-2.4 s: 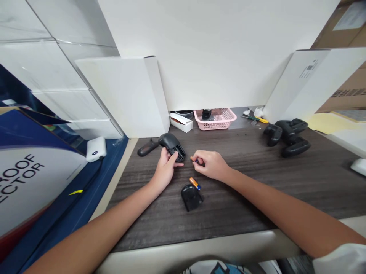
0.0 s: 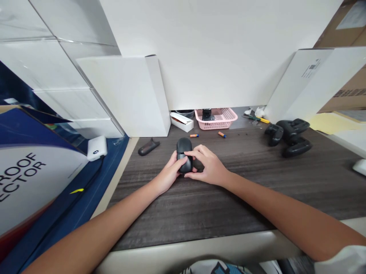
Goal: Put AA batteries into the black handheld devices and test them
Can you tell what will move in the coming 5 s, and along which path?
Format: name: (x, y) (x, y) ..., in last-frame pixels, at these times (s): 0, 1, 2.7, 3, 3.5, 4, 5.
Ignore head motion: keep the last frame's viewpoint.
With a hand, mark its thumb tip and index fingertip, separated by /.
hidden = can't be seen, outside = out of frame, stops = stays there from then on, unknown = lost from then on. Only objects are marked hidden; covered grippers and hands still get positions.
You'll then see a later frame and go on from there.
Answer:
black electric shaver: (184, 154) (187, 158) (308, 139) stops
black electric shaver: (206, 114) (206, 114) (206, 114) (206, 114) (207, 116) (191, 136) (183, 157)
left hand: (188, 158)/(188, 151) (191, 160)/(191, 152) (194, 164)/(198, 172) (195, 166)/(198, 174) (197, 169)/(198, 175) (184, 153)/(193, 149) (191, 157)/(189, 154)
right hand: (186, 176)/(185, 156) (186, 181)/(187, 143) unknown

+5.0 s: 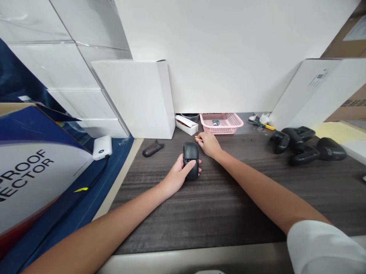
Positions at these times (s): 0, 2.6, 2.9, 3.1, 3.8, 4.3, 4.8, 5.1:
orange and blue AA battery: (198, 138) (199, 140) (199, 140) (200, 139) (196, 160) (194, 164) (187, 162) (189, 163)
black electric shaver: (190, 160) (184, 157) (185, 158) (184, 157) (186, 155) (193, 156) (186, 154) (188, 156)
black battery cover: (192, 170) (192, 189) (192, 189) (192, 189) (192, 189) (192, 189) (195, 196) (197, 171)
left hand: (197, 160)/(194, 157) (189, 156)/(190, 156) (190, 155)/(191, 157) (190, 155)/(191, 158) (191, 156)/(191, 155) (200, 167)/(197, 160) (182, 150)/(190, 154) (184, 150)/(194, 156)

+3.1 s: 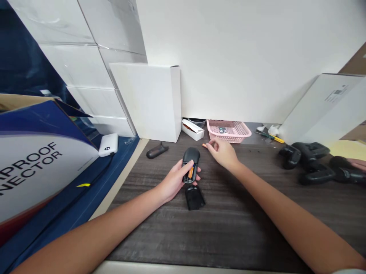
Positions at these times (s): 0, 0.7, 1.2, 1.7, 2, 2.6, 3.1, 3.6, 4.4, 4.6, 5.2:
orange and blue AA battery: (206, 145) (200, 167) (199, 171) (192, 168) (193, 169) hidden hidden hidden hidden hidden hidden
black electric shaver: (190, 164) (191, 161) (198, 163) (191, 160) (192, 162) (200, 170) (195, 165) (194, 165) (200, 172) (200, 173) (195, 163)
black battery cover: (194, 198) (194, 198) (194, 198) (198, 207) (202, 180) (196, 186) (196, 176) (195, 176) (198, 183) (197, 183) (192, 175)
left hand: (195, 161)/(195, 164) (196, 162)/(196, 161) (204, 175)/(201, 167) (188, 156)/(194, 160) (189, 156)/(199, 163) (199, 169)/(201, 172) (200, 172)/(198, 163) (199, 168)/(198, 163) (203, 178)/(203, 169) (198, 169)/(206, 170) (193, 161)/(200, 170)
right hand: (208, 144)/(210, 145) (201, 170)/(202, 169) (193, 182)/(205, 174) (190, 205)/(196, 196) (200, 173)/(203, 174) (190, 199)/(194, 191) (193, 187)/(199, 168) (192, 187)/(197, 168) (193, 196)/(200, 153) (193, 196)/(198, 158) (203, 181)/(211, 149)

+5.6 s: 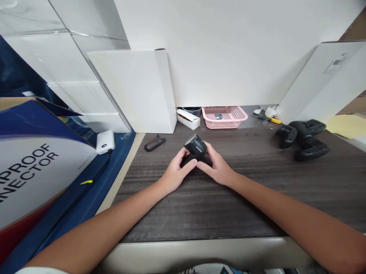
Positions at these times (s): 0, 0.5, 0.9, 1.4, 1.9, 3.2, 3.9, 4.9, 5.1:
black electric shaver: (196, 150) (209, 148) (211, 148) (210, 151) (204, 159) (204, 158) (204, 159) (204, 158) (206, 155)
left hand: (196, 160)/(197, 151) (200, 166)/(201, 151) (197, 161)/(195, 151) (197, 161)/(194, 143) (197, 161)/(195, 144) (194, 156)/(195, 143) (194, 156)/(195, 144) (194, 156)/(195, 143) (169, 143)/(188, 149)
right hand: (196, 165)/(196, 143) (213, 142)/(205, 147) (216, 136)/(207, 147) (213, 138)/(203, 149) (203, 148)/(199, 166) (203, 147)/(201, 166) (203, 146)/(201, 167) (203, 147)/(200, 165) (207, 142)/(201, 157)

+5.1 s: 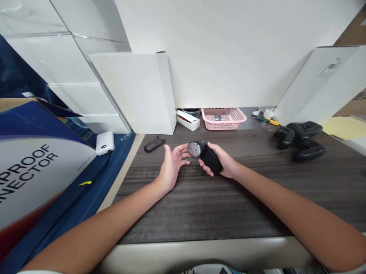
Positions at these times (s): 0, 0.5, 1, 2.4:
left hand: (169, 144)/(188, 150) (179, 143)/(177, 169) (171, 149)/(171, 188) (178, 173)/(183, 220)
right hand: (207, 143)/(201, 158) (214, 141)/(205, 151) (211, 143)/(203, 153) (209, 145)/(201, 156)

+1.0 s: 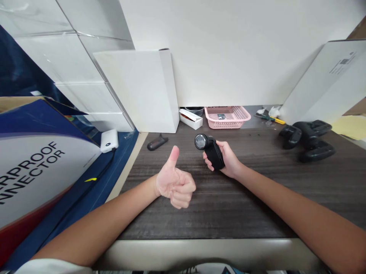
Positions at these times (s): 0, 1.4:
left hand: (174, 147)/(174, 186) (182, 171)/(186, 218)

